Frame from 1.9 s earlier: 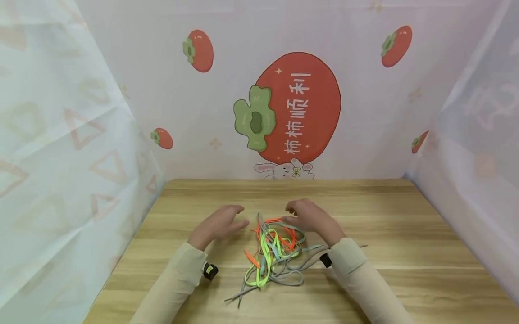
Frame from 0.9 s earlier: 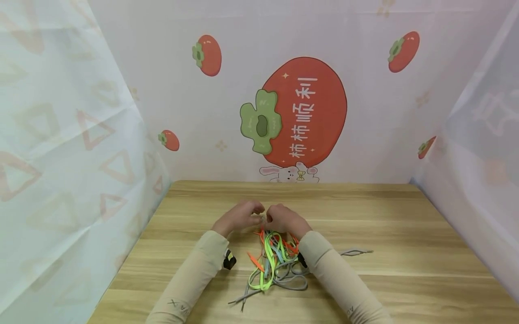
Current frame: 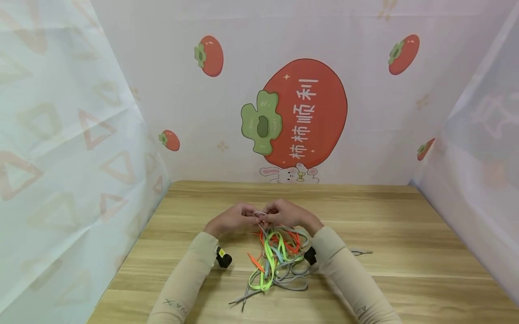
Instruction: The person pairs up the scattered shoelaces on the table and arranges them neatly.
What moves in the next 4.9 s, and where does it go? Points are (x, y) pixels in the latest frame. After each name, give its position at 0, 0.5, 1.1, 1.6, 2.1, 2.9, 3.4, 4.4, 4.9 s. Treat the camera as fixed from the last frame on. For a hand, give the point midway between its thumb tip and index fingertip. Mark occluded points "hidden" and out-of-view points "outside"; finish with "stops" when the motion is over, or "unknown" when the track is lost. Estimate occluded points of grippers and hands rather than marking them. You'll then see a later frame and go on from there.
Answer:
gray shoelace: (260, 213) (259, 206) (263, 210) (264, 214) (264, 216) (265, 216) (266, 219) (271, 226) (277, 228)
left hand: (258, 221) (250, 210) (241, 213) (231, 216) (218, 218) (197, 216) (186, 217) (169, 223) (166, 227)
right hand: (258, 222) (262, 217) (279, 219) (291, 221) (303, 220) (325, 225) (340, 230) (367, 232) (381, 233)

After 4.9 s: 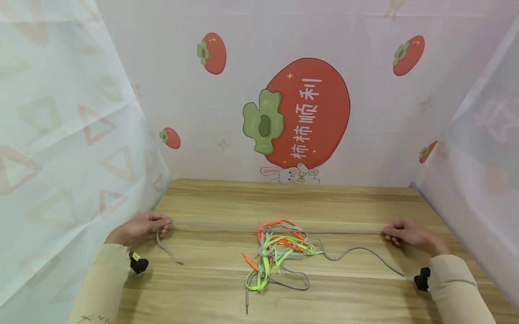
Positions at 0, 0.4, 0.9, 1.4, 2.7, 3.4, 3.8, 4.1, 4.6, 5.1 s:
gray shoelace: (277, 229) (281, 229) (284, 222) (291, 218) stops
gray shoelace: (291, 272) (291, 272) (291, 272) (291, 272) (291, 272) (291, 272) (295, 254) (288, 252) (281, 253) (276, 251)
left hand: (165, 225) (162, 225) (162, 217) (171, 205) (197, 210) (248, 240) (275, 258) (286, 260) (273, 262) (253, 262)
right hand: (382, 235) (395, 232) (405, 226) (414, 228) (347, 219) (306, 248) (292, 258) (283, 258) (283, 255) (291, 258)

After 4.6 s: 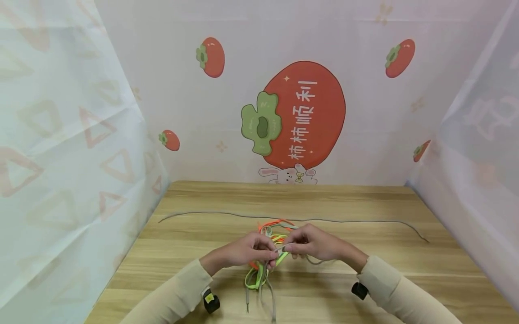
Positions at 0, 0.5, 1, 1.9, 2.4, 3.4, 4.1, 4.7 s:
gray shoelace: (281, 250) (275, 249) (276, 252) (278, 249) (279, 249) (280, 241) (281, 237) (281, 235)
left hand: (273, 259) (254, 260) (243, 262) (229, 255) (221, 252) (192, 247) (174, 240) (159, 232)
right hand: (283, 252) (290, 255) (301, 257) (319, 254) (330, 251) (362, 239) (382, 232) (396, 230)

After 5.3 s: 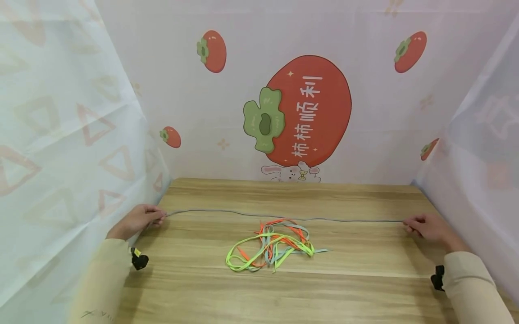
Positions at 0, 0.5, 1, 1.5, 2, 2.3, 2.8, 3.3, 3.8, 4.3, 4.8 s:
neon green shoelace: (260, 237) (260, 237) (260, 237) (260, 237) (260, 237) (260, 237) (260, 237) (260, 237) (260, 237) (282, 244) (280, 253)
left hand: (160, 216) (165, 203) (173, 199) (175, 202) (175, 199) (186, 198) (226, 204) (263, 229) (273, 243) (274, 245) (274, 255)
right hand: (404, 225) (402, 220) (400, 219) (399, 213) (391, 208) (374, 205) (330, 210) (293, 229) (280, 245) (277, 247) (273, 251)

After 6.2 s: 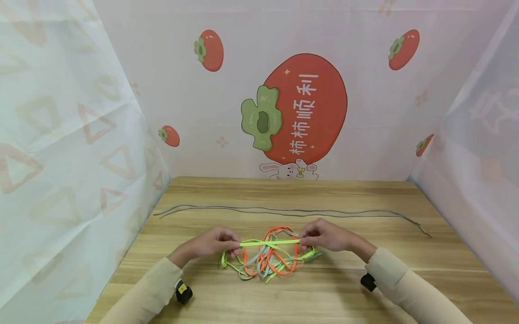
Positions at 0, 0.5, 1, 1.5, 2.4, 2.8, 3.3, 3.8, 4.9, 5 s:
neon green shoelace: (269, 243) (270, 240) (265, 239) (262, 238) (267, 235) (272, 236) (273, 231) (273, 221) stops
left hand: (236, 250) (219, 249) (200, 246) (187, 243) (176, 240) (175, 239) (175, 235) (180, 223) (187, 220) (185, 221)
right hand: (298, 246) (312, 243) (321, 241) (329, 240) (351, 237) (364, 235) (366, 232) (361, 224) stops

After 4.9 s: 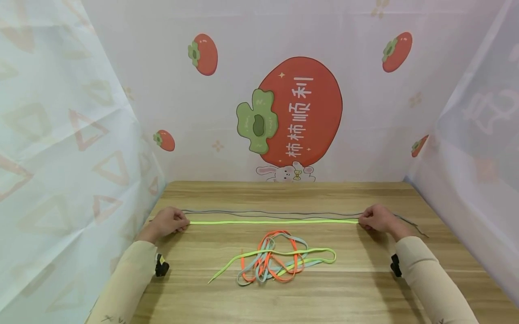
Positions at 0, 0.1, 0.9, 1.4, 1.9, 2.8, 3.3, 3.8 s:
neon green shoelace: (295, 252) (295, 252) (295, 252) (295, 252) (285, 257) (279, 258) (278, 256) (276, 252)
left hand: (183, 225) (182, 226) (192, 238) (238, 244) (264, 252) (279, 264) (269, 262) (255, 258)
right hand: (359, 224) (361, 224) (334, 232) (297, 251) (290, 264) (278, 266) (278, 260) (290, 257)

